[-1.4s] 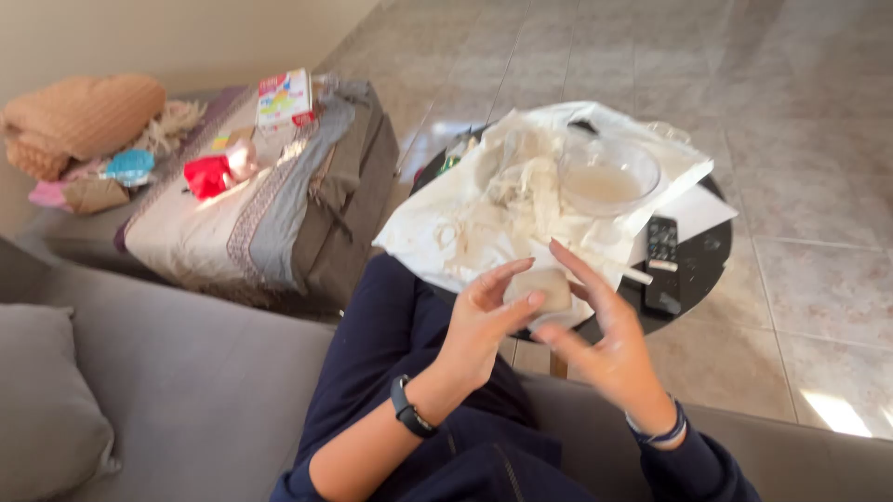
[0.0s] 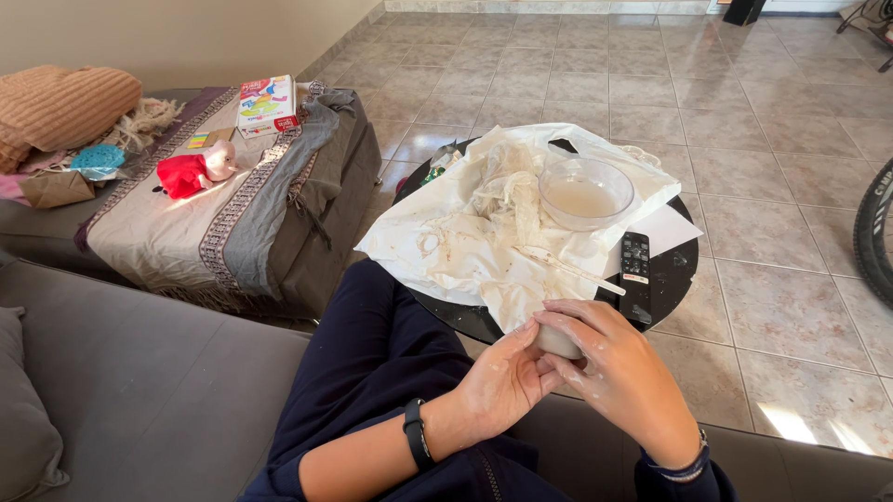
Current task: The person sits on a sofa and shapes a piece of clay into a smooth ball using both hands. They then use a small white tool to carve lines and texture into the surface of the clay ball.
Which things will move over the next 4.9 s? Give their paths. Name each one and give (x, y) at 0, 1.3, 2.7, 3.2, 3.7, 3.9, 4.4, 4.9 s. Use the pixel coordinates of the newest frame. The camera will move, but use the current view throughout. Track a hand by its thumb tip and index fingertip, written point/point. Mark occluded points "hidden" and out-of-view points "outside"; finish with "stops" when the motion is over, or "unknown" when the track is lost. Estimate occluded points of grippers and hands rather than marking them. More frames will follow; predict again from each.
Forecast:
grey-beige lump of clay: (557, 339) (554, 332) (562, 337) (550, 352) (546, 353) (533, 333) (536, 346) (542, 345)
left hand: (530, 321)/(560, 327) (516, 313)/(549, 301) (538, 331)/(568, 297) (561, 399)/(578, 317) (552, 386)/(567, 322) (534, 361)/(541, 299) (549, 380)/(538, 312) (542, 374)/(547, 325)
right hand: (550, 358)/(544, 314) (563, 367)/(562, 323) (564, 363)/(562, 321) (555, 394)/(547, 356) (552, 388)/(560, 362) (598, 368)/(605, 361) (528, 385)/(553, 302) (597, 339)/(562, 282)

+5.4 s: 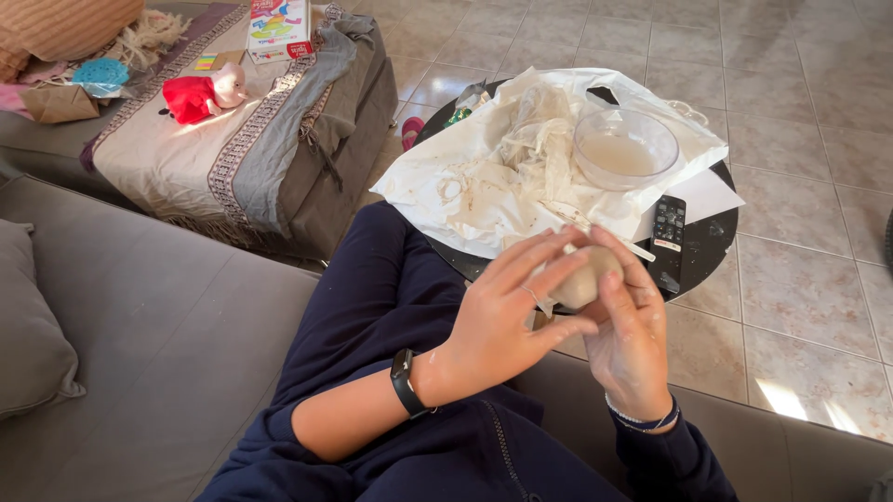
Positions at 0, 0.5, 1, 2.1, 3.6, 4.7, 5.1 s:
grey-beige lump of clay: (582, 276) (579, 280) (576, 285) (583, 283) (574, 293) (573, 290) (586, 298)
left hand: (588, 329)/(582, 251) (575, 316)/(568, 246) (566, 316)/(563, 258) (581, 323)/(561, 233) (563, 320)/(566, 258) (547, 306)/(571, 281) (572, 329)/(584, 262)
right hand: (610, 275)/(595, 231) (619, 285)/(611, 231) (597, 290)/(613, 239) (610, 288)/(603, 252) (575, 305)/(594, 246) (610, 315)/(596, 225) (594, 298)/(597, 254)

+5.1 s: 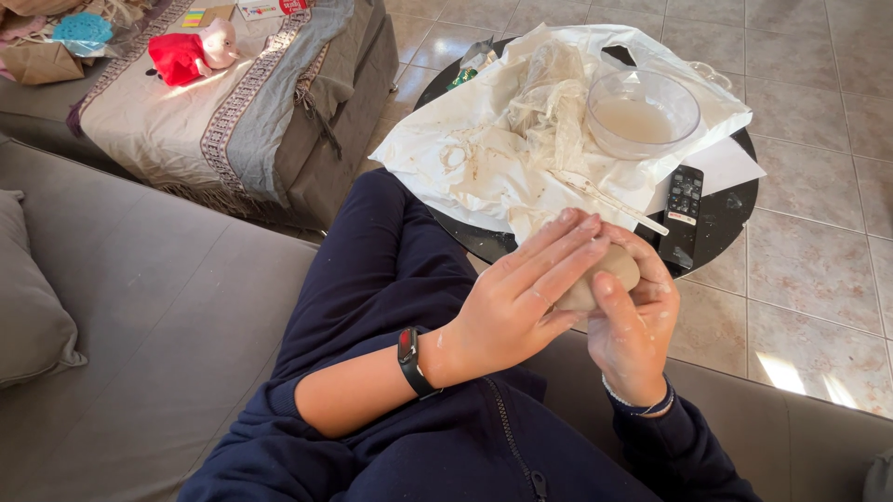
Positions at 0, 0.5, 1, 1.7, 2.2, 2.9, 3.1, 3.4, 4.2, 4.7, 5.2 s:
left hand: (580, 309)/(599, 238) (575, 306)/(587, 245) (581, 303)/(588, 243) (562, 301)/(593, 258) (572, 291)/(604, 259) (570, 305)/(588, 246) (573, 297)/(588, 243) (562, 308)/(597, 257) (557, 303)/(594, 250) (578, 311)/(595, 233) (571, 304)/(585, 239)
right hand: (605, 277)/(610, 229) (666, 271)/(612, 201) (623, 270)/(616, 227) (645, 269)/(618, 237) (583, 298)/(596, 225) (648, 297)/(637, 200) (548, 302)/(610, 220) (646, 267)/(627, 230) (674, 260)/(616, 230) (590, 263)/(591, 221) (659, 288)/(644, 204)

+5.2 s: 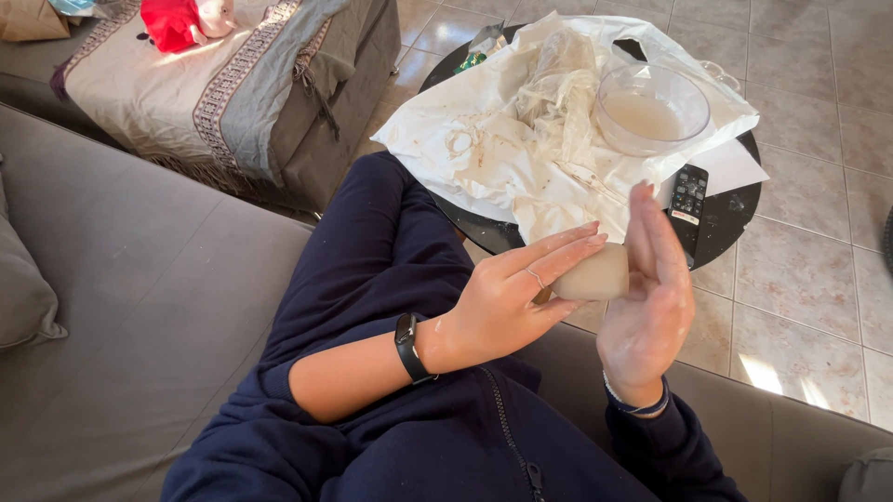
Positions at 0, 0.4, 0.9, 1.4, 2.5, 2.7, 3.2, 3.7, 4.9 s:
left hand: (576, 302)/(597, 237) (576, 291)/(588, 231) (575, 278)/(593, 247) (585, 282)/(606, 254) (587, 300)/(587, 229) (569, 299)/(587, 238) (588, 296)/(585, 232) (597, 308)/(581, 227) (574, 304)/(607, 240)
right hand: (671, 289)/(657, 205) (590, 284)/(623, 217) (583, 281)/(606, 210) (672, 272)/(626, 205) (668, 275)/(642, 212) (591, 279)/(620, 215) (594, 280)/(638, 210) (683, 258)/(655, 208) (654, 256)/(622, 229)

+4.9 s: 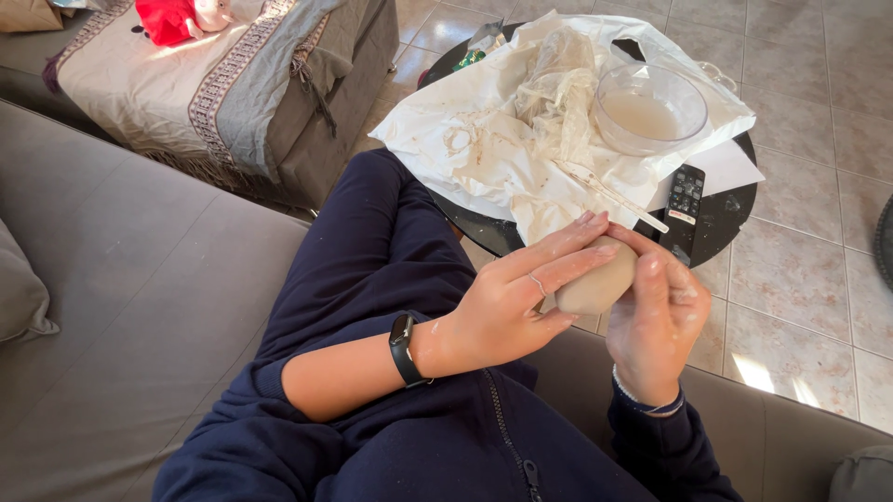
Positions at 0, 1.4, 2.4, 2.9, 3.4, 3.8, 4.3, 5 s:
grey-beige lump of clay: (596, 275) (598, 262) (598, 271) (570, 276) (581, 316) (581, 312) (583, 303) (581, 315)
left hand: (573, 305)/(609, 242) (577, 291)/(597, 230) (580, 264)/(604, 235) (595, 303)/(543, 175) (588, 328)/(545, 214) (589, 326)/(555, 222) (591, 327)/(555, 188) (588, 351)/(549, 195)
right hand: (654, 258)/(622, 230) (635, 225)/(600, 213) (558, 294)/(617, 231) (574, 326)/(594, 203) (581, 322)/(561, 295) (604, 307)/(568, 309) (605, 287)/(581, 287) (618, 364)/(592, 321)

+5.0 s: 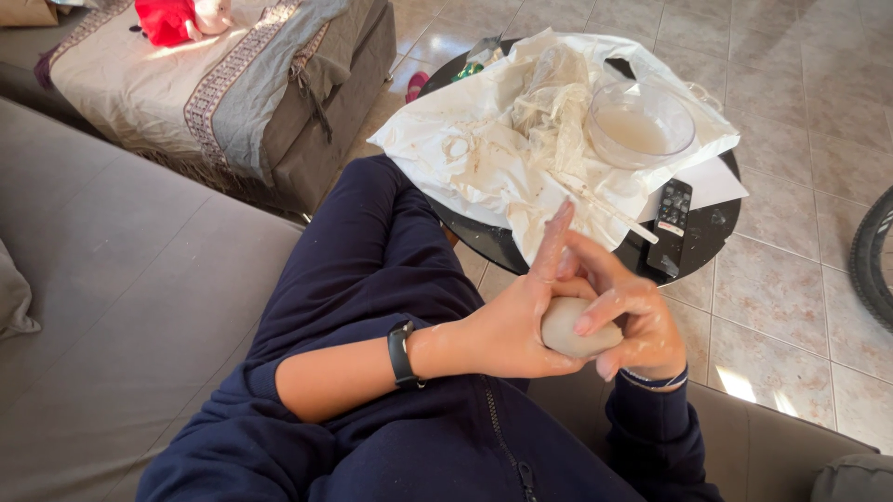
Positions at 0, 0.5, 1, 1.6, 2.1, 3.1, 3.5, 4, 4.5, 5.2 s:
grey-beige lump of clay: (579, 326) (578, 321) (561, 298) (551, 278) (612, 279) (599, 271) (577, 287) (580, 280) (612, 266) (594, 233)
left hand: (585, 362)/(551, 207) (597, 358)/(571, 197) (587, 345)/(557, 186) (549, 254)/(591, 210) (593, 281)/(603, 244) (589, 291)/(592, 240) (587, 324)/(594, 241) (580, 284)/(603, 241) (577, 272)/(598, 228) (569, 266)/(572, 219)
right hand: (615, 376)/(589, 332) (704, 296)/(625, 275) (598, 334)/(591, 274) (655, 338)/(594, 285) (630, 291)/(628, 252) (562, 302)/(594, 254) (566, 321)/(567, 290) (560, 301)/(588, 262) (586, 292)/(632, 245) (640, 273)/(645, 202)

